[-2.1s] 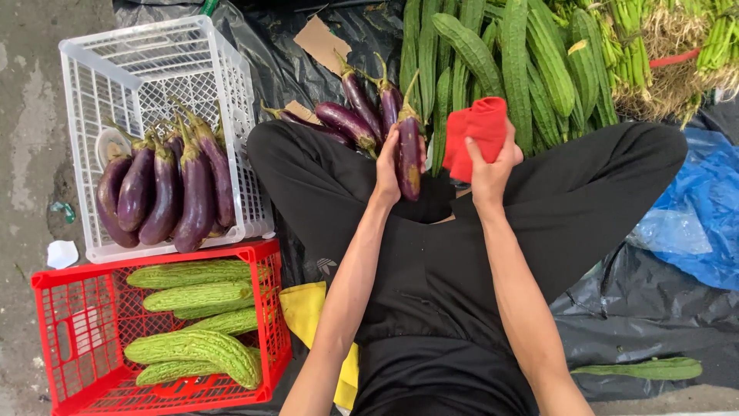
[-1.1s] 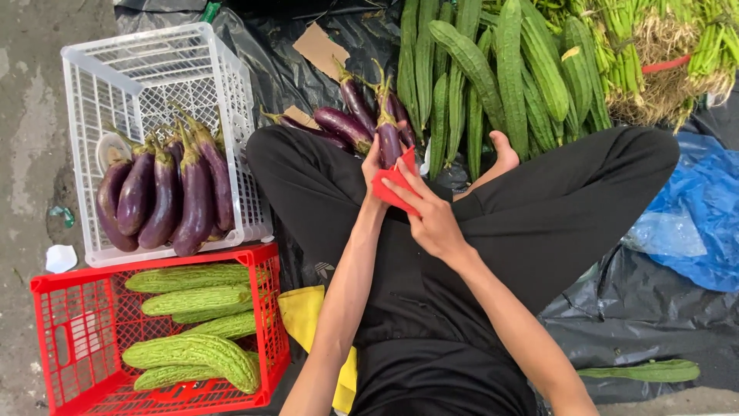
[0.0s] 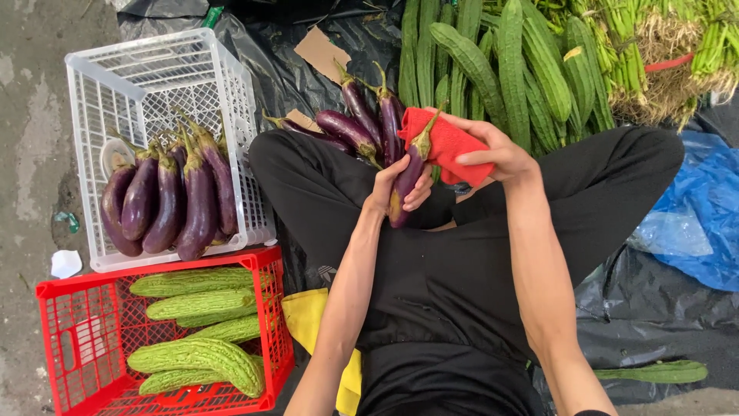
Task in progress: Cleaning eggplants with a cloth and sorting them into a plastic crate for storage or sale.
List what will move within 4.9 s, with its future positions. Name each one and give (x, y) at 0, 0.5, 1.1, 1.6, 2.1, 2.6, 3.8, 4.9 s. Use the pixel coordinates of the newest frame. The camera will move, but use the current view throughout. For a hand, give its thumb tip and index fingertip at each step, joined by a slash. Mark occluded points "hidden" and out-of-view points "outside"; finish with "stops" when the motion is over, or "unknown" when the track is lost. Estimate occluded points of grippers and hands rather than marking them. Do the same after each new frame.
long purple eggplant: (408, 180) (418, 177) (415, 170) (416, 170) (415, 170) (416, 172) (368, 158) (416, 154)
red cloth: (448, 146) (431, 139) (431, 126) (457, 110) (472, 111) (458, 98) (395, 180) (453, 152)
left hand: (404, 152)/(416, 183) (422, 152)/(433, 174) (406, 143)/(426, 155) (409, 145)/(427, 158) (408, 146)/(425, 158) (409, 146)/(427, 157) (347, 137)/(361, 125) (424, 167)/(400, 154)
right hand: (464, 163)/(440, 121) (415, 145)/(418, 124) (413, 133)/(436, 93) (439, 108)/(443, 91) (487, 85)/(476, 87) (437, 101)/(447, 99) (390, 193)/(402, 154) (438, 155)/(449, 158)

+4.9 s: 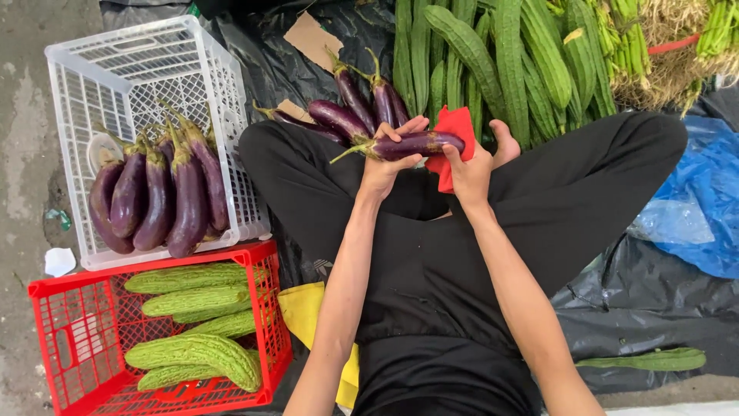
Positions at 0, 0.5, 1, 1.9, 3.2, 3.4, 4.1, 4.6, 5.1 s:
long purple eggplant: (413, 144) (415, 142) (413, 148) (409, 163) (435, 130) (426, 124) (459, 131) (479, 137) (431, 176)
red cloth: (453, 141) (452, 125) (438, 121) (423, 141) (448, 145) (442, 146) (443, 154) (472, 147) (451, 135)
left hand: (422, 157)/(397, 144) (379, 133)/(423, 109) (381, 141)/(420, 114) (376, 139)/(415, 155) (390, 131)/(394, 168) (382, 130)/(385, 166) (414, 135)/(417, 171) (436, 150)/(429, 190) (413, 151)/(406, 179)
right hand: (437, 145)/(448, 148) (451, 133)/(458, 102) (432, 139)/(439, 105) (410, 146)/(428, 132) (450, 177)/(460, 119) (447, 181)/(451, 125) (419, 170)/(445, 125) (471, 141)/(470, 120) (425, 150)/(442, 128)

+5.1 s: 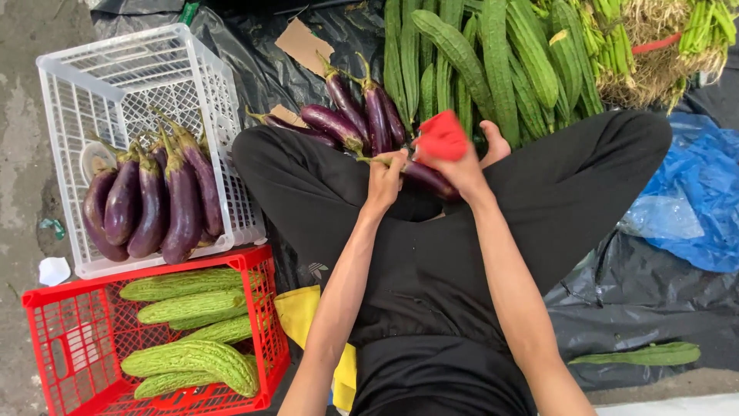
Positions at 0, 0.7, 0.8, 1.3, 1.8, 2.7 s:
long purple eggplant: (423, 177) (398, 165) (400, 172) (375, 149) (135, 221) (164, 219)
red cloth: (442, 136) (423, 136) stops
left hand: (405, 153)/(399, 181) (388, 143)/(381, 155) (392, 147)/(388, 160) (400, 162)/(387, 142) (406, 142)/(422, 153) (412, 148)/(424, 155)
right hand: (417, 151)/(434, 129) (406, 177)/(404, 137) (395, 184)/(390, 155) (350, 162)/(362, 123) (122, 218)/(90, 171) (152, 258)/(117, 257)

